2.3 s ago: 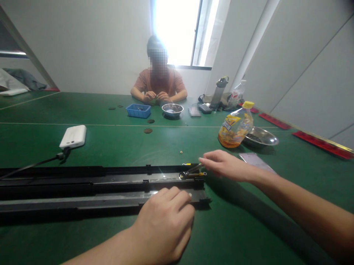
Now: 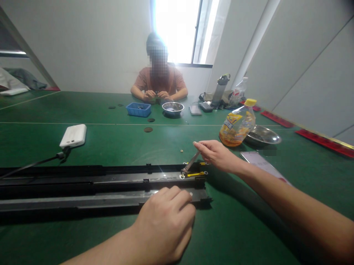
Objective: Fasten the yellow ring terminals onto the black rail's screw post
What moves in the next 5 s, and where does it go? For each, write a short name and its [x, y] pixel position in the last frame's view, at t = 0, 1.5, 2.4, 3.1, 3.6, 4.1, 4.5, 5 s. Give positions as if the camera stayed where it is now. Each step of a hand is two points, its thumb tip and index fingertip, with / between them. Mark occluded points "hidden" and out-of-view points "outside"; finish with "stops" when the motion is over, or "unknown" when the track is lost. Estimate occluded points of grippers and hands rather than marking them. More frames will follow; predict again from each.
silver combination wrench: [192, 161] [201, 174] hidden [203, 169] [202, 167] [197, 157] [188, 159] [191, 163]
right hand: [191, 143]/[204, 155] [203, 165]/[218, 181] unknown

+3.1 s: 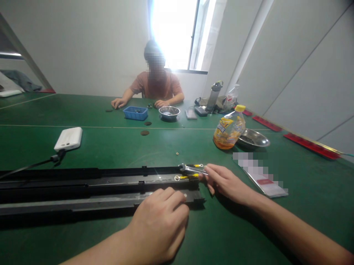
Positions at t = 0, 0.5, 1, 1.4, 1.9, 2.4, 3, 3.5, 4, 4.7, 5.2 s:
silver combination wrench: [196, 170] [195, 168] [190, 159] [181, 160] [185, 165] [192, 168] [186, 166] [190, 169] [193, 175] [199, 172] [196, 168]
right hand: [202, 166]/[205, 181] [204, 163]/[207, 179] [193, 139]/[199, 155] [178, 141]/[189, 153] [184, 145]/[195, 157] [198, 150]/[206, 164] [186, 148]/[196, 159] [193, 153]/[204, 166] [195, 168]/[210, 183] [206, 170]/[212, 187] [201, 164]/[202, 172]

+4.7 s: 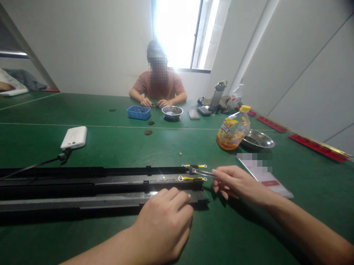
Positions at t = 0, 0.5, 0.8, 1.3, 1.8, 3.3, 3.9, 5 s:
right hand: [211, 171]/[217, 188] [206, 165]/[207, 173] [206, 154]/[206, 166] [201, 155]/[202, 169] [203, 160]/[209, 171] [199, 169]/[206, 178] [208, 169]/[212, 178] [204, 166]/[208, 177]

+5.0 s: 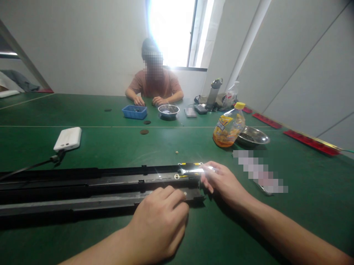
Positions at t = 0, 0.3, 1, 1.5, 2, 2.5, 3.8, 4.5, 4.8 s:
silver combination wrench: [197, 171] [197, 173] [197, 173] [197, 171] [197, 175] [196, 176] [201, 176] [194, 174] [190, 169]
right hand: [199, 163]/[203, 175] [200, 166]/[203, 177] [200, 164]/[202, 175] [199, 164]/[202, 175] [197, 166]/[201, 178] [196, 169]/[202, 182] [204, 167]/[205, 171] [197, 166]/[198, 171] [193, 158]/[195, 159]

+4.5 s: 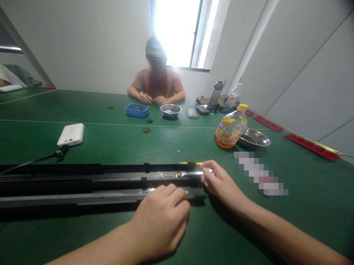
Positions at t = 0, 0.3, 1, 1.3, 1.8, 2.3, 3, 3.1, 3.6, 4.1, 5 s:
silver combination wrench: [196, 173] [193, 168] [205, 176] [197, 175] [195, 174] [193, 168] [202, 174] [200, 173] [196, 172] [196, 166] [196, 166]
right hand: [200, 165]/[200, 170] [196, 157]/[197, 159] [210, 168]/[211, 172] [203, 169]/[204, 173] [200, 165]/[201, 170] [196, 156]/[196, 158] [206, 164]/[207, 167] [205, 164]/[206, 167] [201, 163]/[201, 166] [200, 157]/[201, 159] [201, 155]/[201, 159]

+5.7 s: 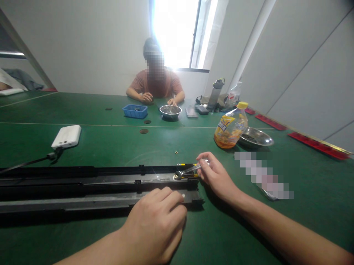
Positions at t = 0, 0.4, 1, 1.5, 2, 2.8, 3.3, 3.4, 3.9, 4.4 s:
silver combination wrench: [193, 169] [193, 170] [191, 175] [190, 177] [195, 179] [196, 178] [191, 177] [191, 176] [194, 176] [191, 176]
right hand: [197, 157]/[197, 161] [198, 159]/[198, 164] [196, 166]/[197, 173] [191, 174]/[189, 182] [196, 174]/[194, 183] [197, 176]/[193, 183] [190, 173]/[191, 185] [191, 172]/[194, 186] [195, 173]/[192, 180] [193, 173]/[190, 181]

